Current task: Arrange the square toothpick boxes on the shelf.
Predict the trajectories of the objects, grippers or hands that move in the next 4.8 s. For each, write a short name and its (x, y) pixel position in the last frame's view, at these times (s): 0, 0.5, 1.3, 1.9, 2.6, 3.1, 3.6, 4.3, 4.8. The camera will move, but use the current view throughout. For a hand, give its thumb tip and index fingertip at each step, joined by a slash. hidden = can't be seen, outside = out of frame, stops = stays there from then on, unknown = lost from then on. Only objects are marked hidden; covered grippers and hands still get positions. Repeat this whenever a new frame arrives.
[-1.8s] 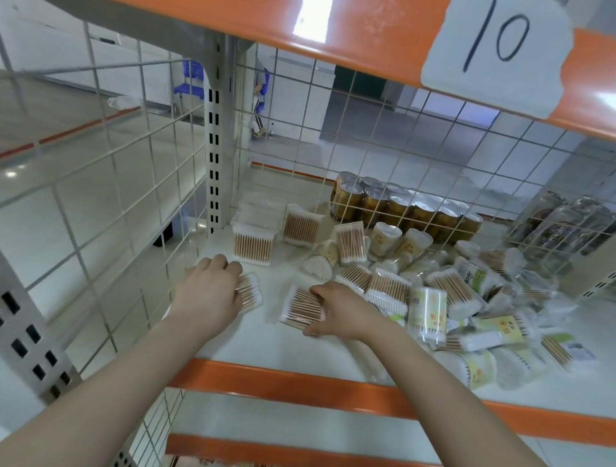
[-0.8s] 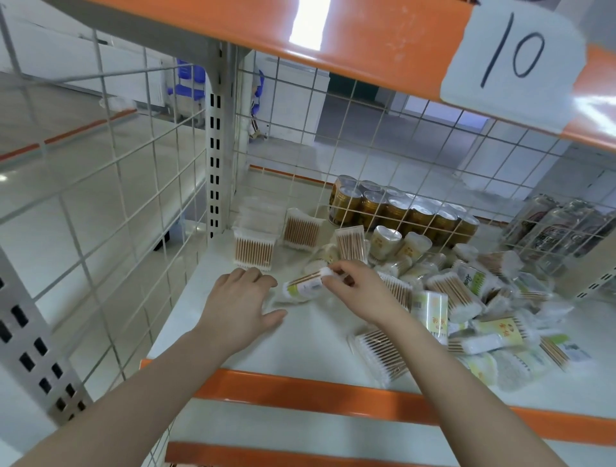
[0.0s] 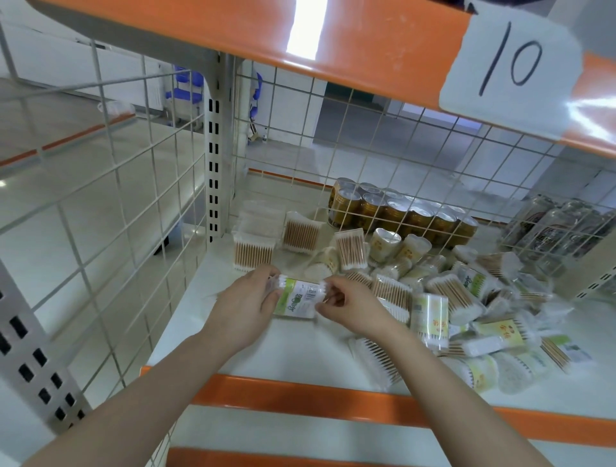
square swab pack with green label: (298, 298) (297, 304) (293, 296) (291, 297) (295, 296) (319, 290) (312, 293) (311, 298) (312, 261)
left hand: (278, 282)/(278, 268) (285, 280)/(289, 261) (268, 275)/(271, 259) (268, 270)/(270, 257) (276, 279)/(278, 261) (259, 275)/(263, 255) (253, 283)/(258, 267) (256, 263)/(261, 235) (258, 252)/(261, 220)
right hand: (315, 305)/(319, 297) (315, 307)/(311, 295) (304, 308)/(308, 311) (305, 305)/(297, 305) (307, 294)/(309, 280) (328, 292)/(334, 279) (325, 304)/(306, 273) (320, 296)/(308, 282) (317, 252)/(316, 243)

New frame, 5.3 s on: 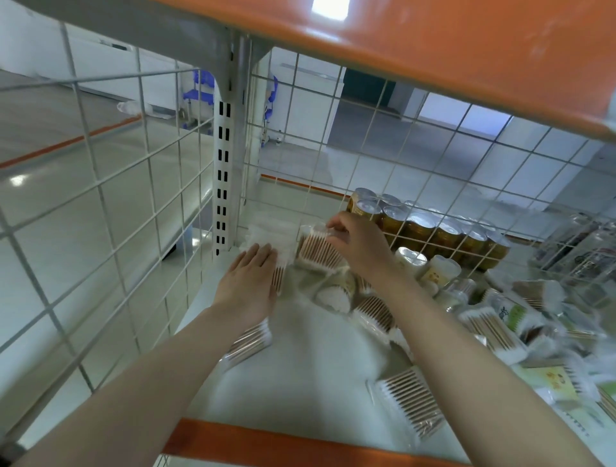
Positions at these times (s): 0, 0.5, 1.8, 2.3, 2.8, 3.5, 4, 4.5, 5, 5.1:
square swab pack with green label: (321, 250) (311, 259) stops
square swab pack with green label: (411, 402) (411, 402) (411, 402) (411, 402) (411, 402) (407, 410) (372, 381) (359, 371) (373, 359) (375, 350)
left hand: (276, 276)/(276, 236) (280, 272)/(279, 235) (289, 303)/(295, 282) (329, 330)/(340, 301) (352, 364)/(361, 352) (339, 374)/(346, 366) (307, 366)/(318, 358) (297, 360)/(307, 352) (303, 358)/(314, 352) (304, 358)/(315, 353)
right hand: (326, 234)/(326, 225) (319, 251)/(315, 242) (337, 258)/(332, 246) (377, 306)/(369, 288) (413, 361)/(401, 339) (423, 427)/(393, 377) (370, 385)/(366, 355) (346, 390)/(352, 337) (367, 358)/(359, 338) (374, 350)/(365, 332)

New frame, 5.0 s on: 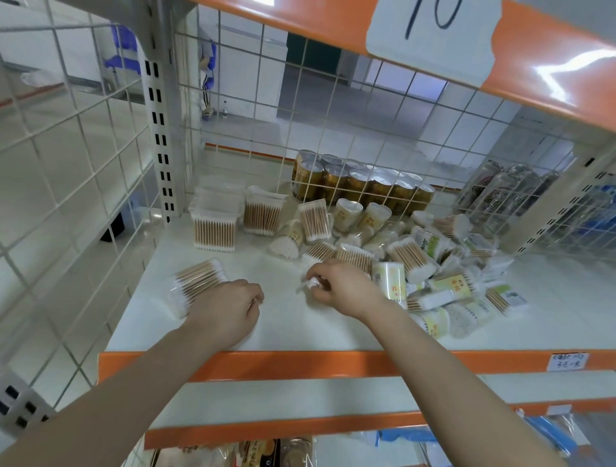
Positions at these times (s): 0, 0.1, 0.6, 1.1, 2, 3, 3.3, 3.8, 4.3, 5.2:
square swab pack with green label: (315, 284) (316, 277) (309, 267) (296, 263) (290, 272) (295, 276) (316, 272) (311, 274) (301, 278) (283, 210)
left hand: (257, 294)/(268, 290) (258, 294)/(269, 290) (271, 285)/(270, 276) (281, 283)/(277, 255) (273, 286)/(269, 275) (261, 280)/(264, 262) (252, 273)/(259, 260) (254, 272)/(260, 261) (229, 265)/(234, 250) (227, 234)/(225, 197)
right hand: (312, 288)/(306, 275) (317, 280)/(311, 269) (315, 250)/(309, 239) (318, 243)/(312, 236) (316, 252)/(306, 240) (314, 263)/(311, 255) (330, 267)/(326, 255) (337, 282)/(313, 258) (317, 284)/(312, 265) (297, 202)/(296, 190)

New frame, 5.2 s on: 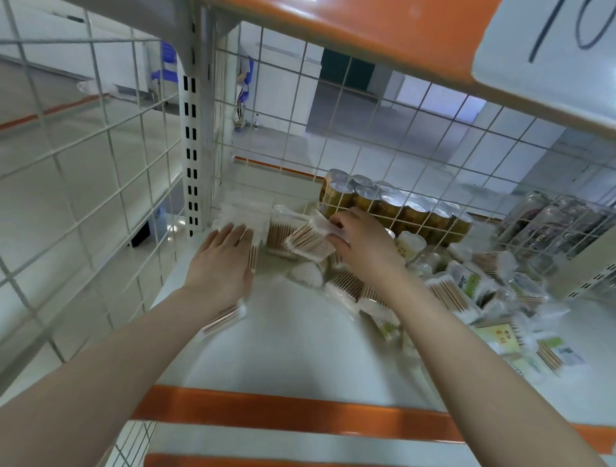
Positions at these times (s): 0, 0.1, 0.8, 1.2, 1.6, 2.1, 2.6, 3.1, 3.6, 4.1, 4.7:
square swab pack with green label: (312, 238) (309, 231) (284, 240) stops
clear heart-shaped swab tub: (345, 245) (345, 245) (345, 245) (345, 245) (345, 245) (338, 247) (343, 248) (340, 248) (348, 253) (311, 282) (266, 282)
left hand: (250, 258)/(251, 218) (250, 256)/(250, 216) (253, 252)/(253, 214) (253, 253)/(254, 216) (253, 256)/(254, 217) (256, 255)/(262, 223) (268, 276)/(274, 265) (258, 278)/(265, 268) (268, 273)/(275, 261) (240, 292)/(242, 269) (214, 291)/(205, 284)
right hand: (327, 228)/(327, 215) (321, 220)/(322, 209) (293, 223)/(293, 221) (292, 234)/(287, 217) (297, 233)/(289, 217) (344, 234)/(336, 213) (353, 250)/(353, 223) (340, 241)/(342, 220) (341, 248)/(350, 225) (309, 281)/(311, 255) (258, 279)/(272, 251)

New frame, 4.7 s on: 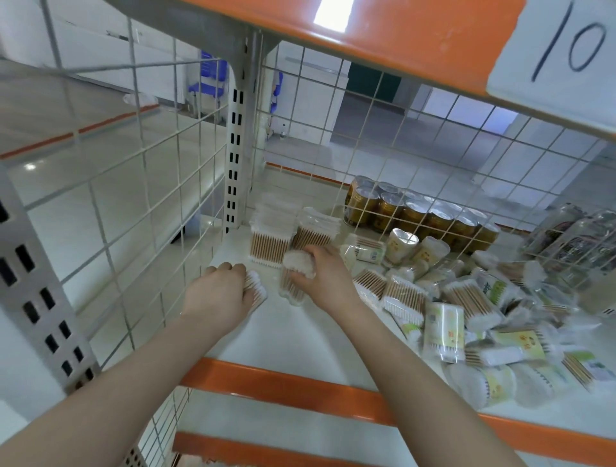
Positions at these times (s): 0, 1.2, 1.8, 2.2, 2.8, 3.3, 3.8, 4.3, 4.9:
square swab pack with green label: (404, 299) (404, 299) (404, 299) (404, 299) (404, 299) (404, 299) hidden hidden (397, 285)
clear heart-shaped swab tub: (296, 274) (294, 268) (297, 268) (294, 266) (281, 262) (276, 269) (273, 265) (271, 260) (271, 260)
clear swab tub with yellow label: hidden (338, 263) (336, 264) (333, 275) (315, 305) (287, 318) (292, 327) stops
left hand: (250, 279)/(241, 273) (291, 286)/(290, 270) (296, 288)/(287, 270) (298, 272)/(289, 254) (267, 283)/(269, 272) (259, 265)/(264, 248) (294, 270)/(296, 260) (318, 283)/(325, 273) (318, 286)/(326, 274)
right hand: (289, 271)/(302, 247) (342, 272)/(351, 244) (332, 275)/(342, 248) (330, 286)/(339, 257) (311, 321)/(320, 283) (283, 332)/(298, 290) (367, 297)/(364, 270) (380, 309)/(383, 280) (390, 285)/(381, 275)

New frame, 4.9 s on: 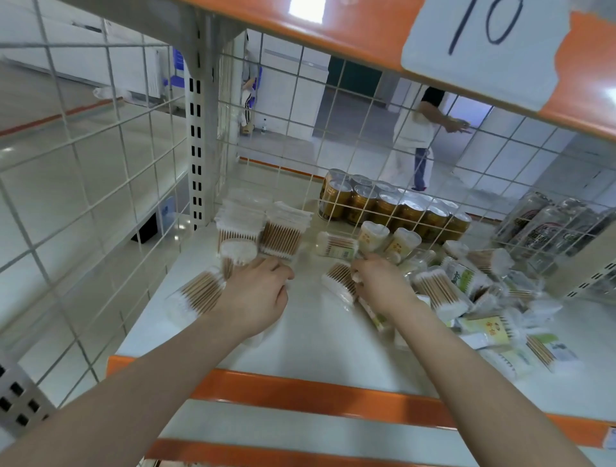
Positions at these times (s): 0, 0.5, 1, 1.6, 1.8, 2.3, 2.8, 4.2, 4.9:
square swab pack with green label: (364, 277) (337, 263) (311, 263) (311, 273) (305, 275) (291, 281) (285, 282) (323, 305) (311, 298)
left hand: (285, 282)/(293, 269) (286, 283)/(294, 267) (292, 286)/(278, 261) (285, 278)/(288, 257) (277, 265)/(285, 248) (266, 253)/(277, 237) (260, 252)/(271, 237) (257, 284)/(259, 259) (272, 283)/(254, 235)
right hand: (360, 277)/(352, 268) (342, 252)/(331, 239) (329, 250)/(327, 236) (342, 267)/(339, 250) (333, 282)/(325, 269) (309, 299)/(306, 298) (305, 300)/(298, 284) (331, 309)/(335, 294) (329, 303)/(319, 281)

